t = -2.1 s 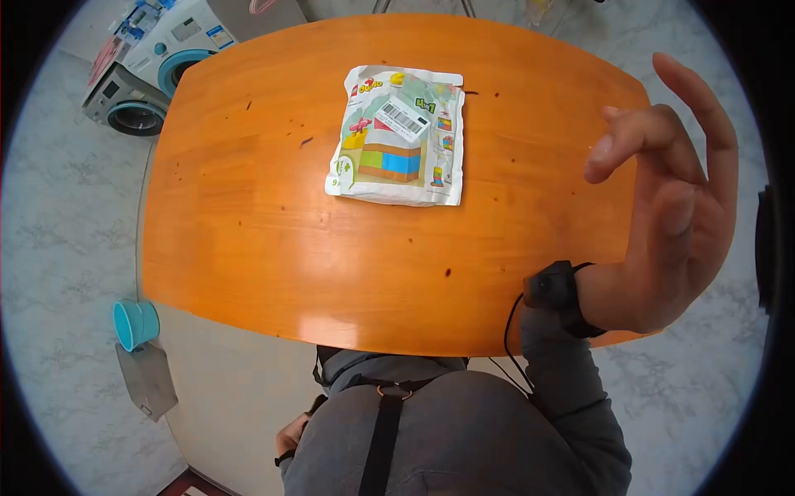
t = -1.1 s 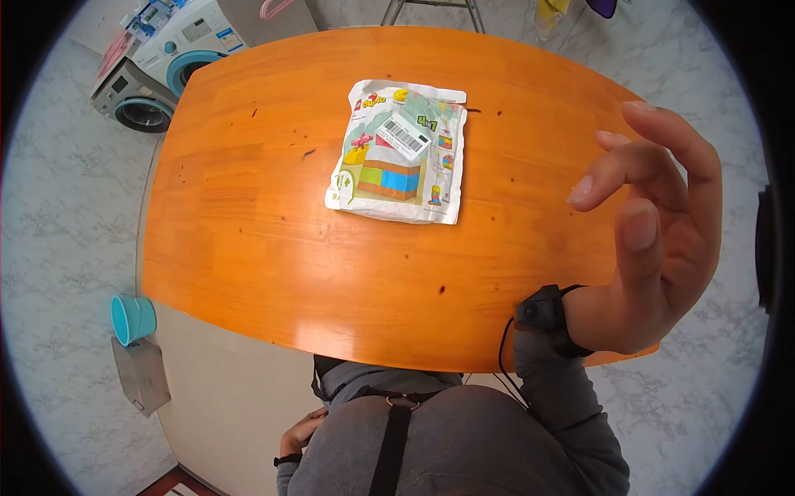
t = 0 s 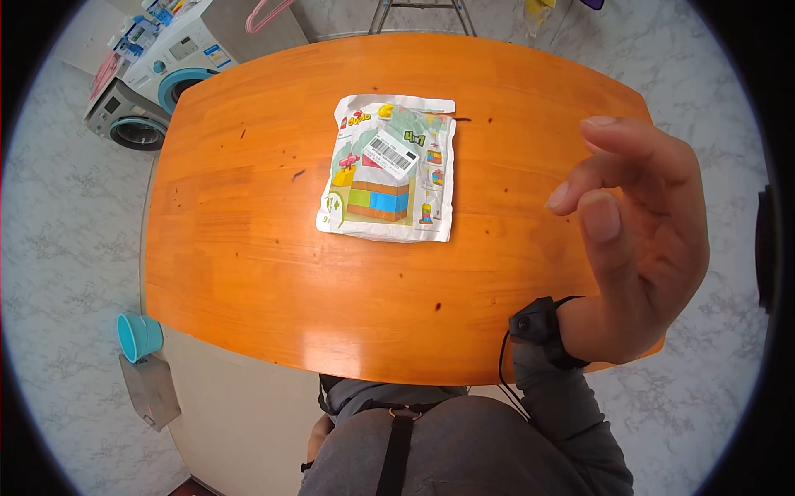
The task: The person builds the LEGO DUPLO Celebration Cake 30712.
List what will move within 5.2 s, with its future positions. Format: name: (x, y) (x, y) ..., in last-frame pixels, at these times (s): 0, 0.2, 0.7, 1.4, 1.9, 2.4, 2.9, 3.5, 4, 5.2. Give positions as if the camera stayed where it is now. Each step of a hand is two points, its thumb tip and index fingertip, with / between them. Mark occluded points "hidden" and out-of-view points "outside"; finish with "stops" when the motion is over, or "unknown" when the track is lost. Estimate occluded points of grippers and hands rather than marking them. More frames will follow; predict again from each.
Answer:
right hand: (599, 192)/(604, 110) (599, 195)/(599, 118) (620, 206)/(614, 153) (635, 193)/(625, 171) (630, 192)/(620, 168) (619, 207)/(615, 188) (574, 242)/(583, 245) (451, 170)/(482, 207) (455, 176)/(471, 211) (473, 180)/(494, 212)

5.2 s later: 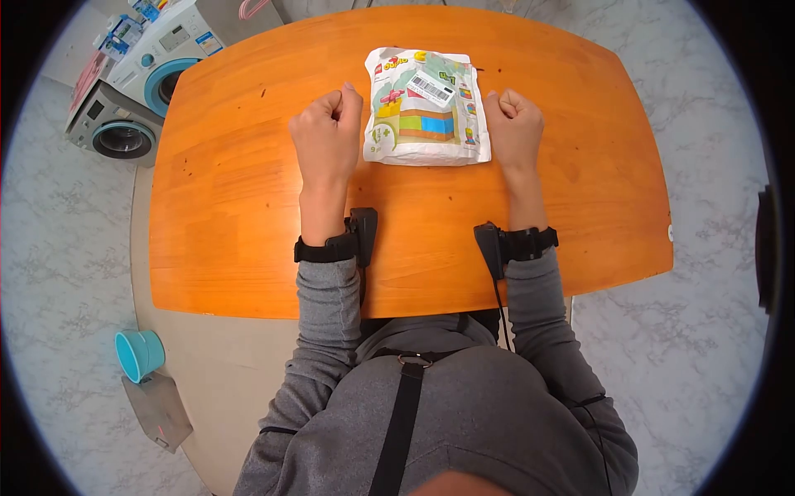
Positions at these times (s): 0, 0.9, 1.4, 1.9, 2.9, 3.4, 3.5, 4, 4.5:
left hand: (352, 81)/(340, 121) (339, 80)/(328, 123) (341, 83)/(329, 124) (332, 86)/(325, 125) stops

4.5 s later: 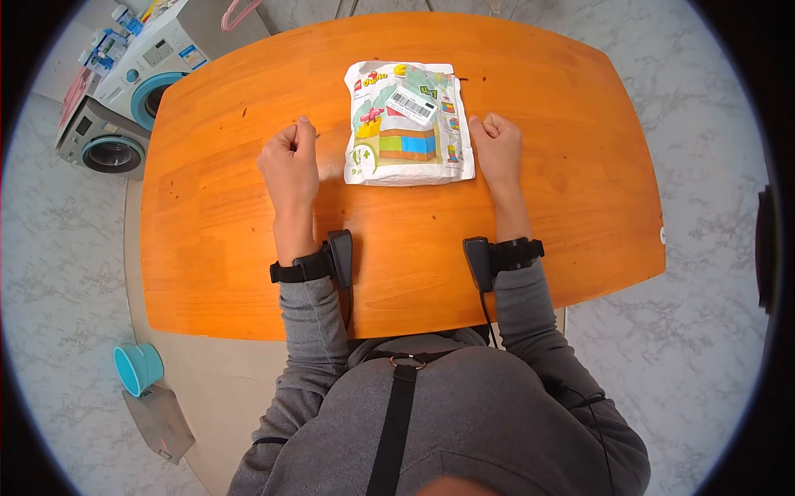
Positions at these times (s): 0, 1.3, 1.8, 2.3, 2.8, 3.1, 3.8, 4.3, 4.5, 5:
left hand: (305, 114)/(301, 151) (362, 120)/(343, 140) (350, 94)/(337, 108) (379, 78)/(360, 89) (374, 61)/(362, 70) (372, 63)/(371, 70) (385, 73)/(379, 76) (370, 76)/(359, 86) (339, 59)/(324, 74) (320, 74)/(306, 97)
right hand: (473, 115)/(496, 138) (426, 89)/(441, 97) (439, 90)/(443, 95) (438, 90)/(440, 93) (412, 68)/(412, 72) (405, 69)/(404, 72) (405, 77)/(409, 80) (428, 79)/(435, 85) (453, 62)/(460, 71) (476, 60)/(488, 79)

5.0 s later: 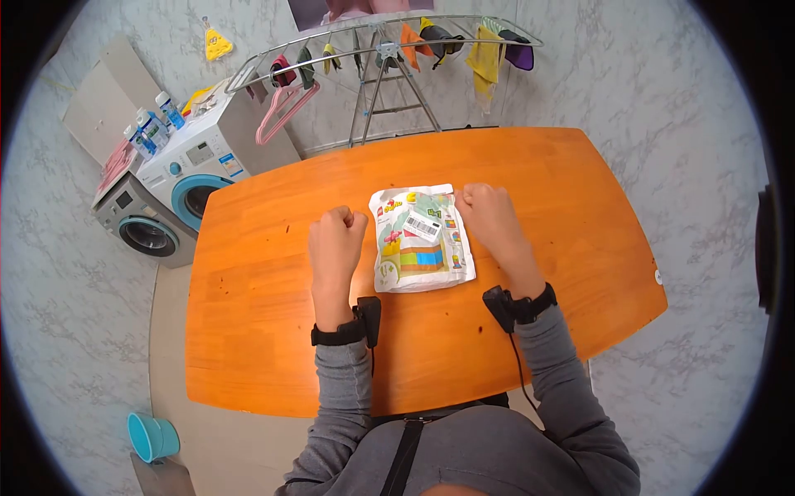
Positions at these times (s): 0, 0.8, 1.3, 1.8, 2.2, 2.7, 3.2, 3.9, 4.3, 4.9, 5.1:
white LEGO DUPLO bag: (420, 238) (420, 238) (420, 238) (420, 238) (420, 238) (420, 238) (420, 238) (420, 238) (420, 238) (419, 278) (423, 289)
left hand: (356, 212)/(347, 228) (342, 202)/(332, 226) (345, 202)/(334, 226) (351, 199)/(338, 225) (353, 200)/(340, 225) (346, 200)/(334, 226) (351, 199)/(336, 228) (340, 192)/(362, 214) (356, 228)/(375, 248) (356, 268)/(380, 290) (354, 281)/(378, 295)
right hand: (458, 191)/(469, 202) (459, 175)/(484, 194) (471, 174)/(500, 193) (467, 176)/(501, 196) (469, 177)/(505, 196) (471, 182)/(504, 201) (470, 183)/(505, 202) (447, 220)/(459, 204) (462, 225)/(451, 227) (465, 262)/(455, 259) (470, 272)/(472, 259)

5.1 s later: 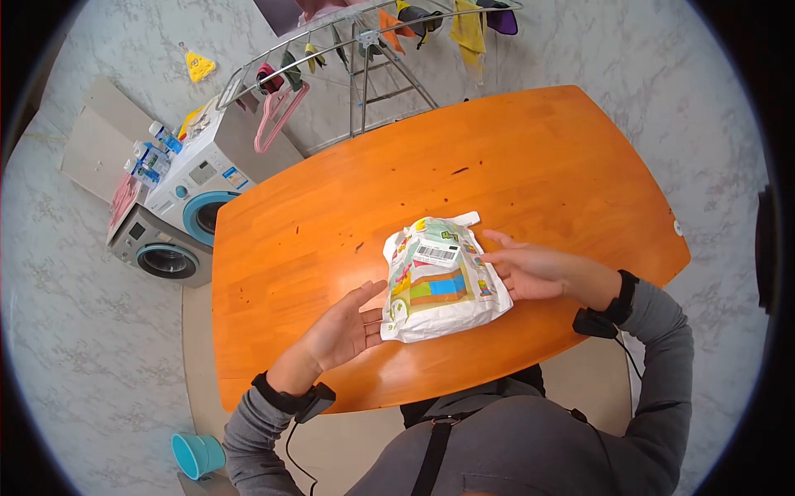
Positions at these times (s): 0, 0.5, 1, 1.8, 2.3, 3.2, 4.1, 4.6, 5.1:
white LEGO DUPLO bag: (440, 275) (442, 286) (444, 296) (387, 245) (297, 226) (308, 258) stops
LEGO DUPLO instruction leaflet: hidden (429, 225) (429, 225) (429, 225) (429, 225) (468, 229) (479, 323) (469, 335) (467, 323)
left hand: (366, 279)/(394, 288) (362, 291)/(395, 301) (343, 301)/(382, 303) (296, 293)/(317, 264) (243, 254)/(247, 240) (425, 388)/(410, 346) (454, 338)/(440, 309) (460, 354)/(457, 335) (467, 354)/(460, 327)
right hand: (483, 253)/(485, 237) (489, 259)/(476, 249) (504, 278)/(481, 276) (467, 290)/(447, 230) (423, 246)/(413, 197) (480, 260)/(478, 233) (497, 331)/(494, 292) (469, 367)/(470, 309) (481, 327)/(478, 303)

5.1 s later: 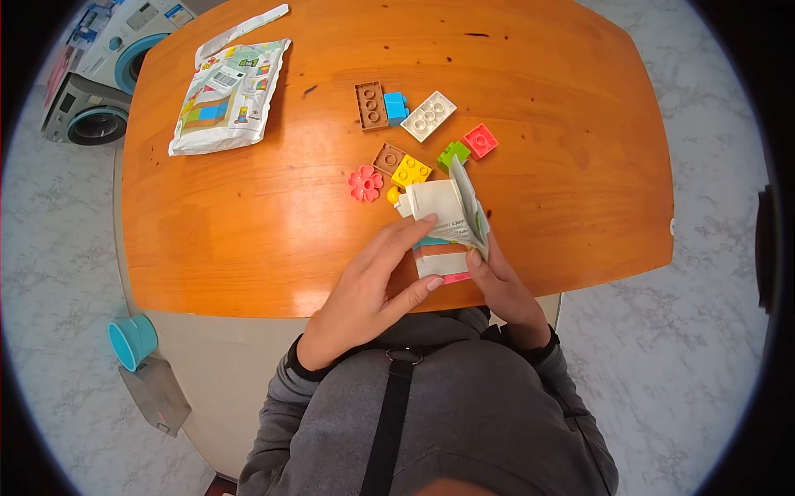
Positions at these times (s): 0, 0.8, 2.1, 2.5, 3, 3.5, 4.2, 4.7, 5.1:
LEGO DUPLO instruction leaflet: (447, 227) (464, 224) (425, 212) (421, 210) (396, 284) (377, 241) (401, 242) (414, 99) (428, 6)
left hand: (439, 277)/(437, 231) (402, 257)/(400, 225) (371, 262)/(359, 247) (334, 240)/(324, 226) (320, 263)/(363, 251) (313, 251)/(352, 221) (360, 242)/(381, 225) (313, 68)/(333, 52) outside
right hand: (467, 241)/(462, 199) (503, 221)/(470, 206) (466, 245)/(454, 217) (490, 241)/(469, 230) (460, 327)/(436, 314) (451, 270)/(452, 211) (446, 280)/(425, 212) (528, 124)/(526, 40) outside

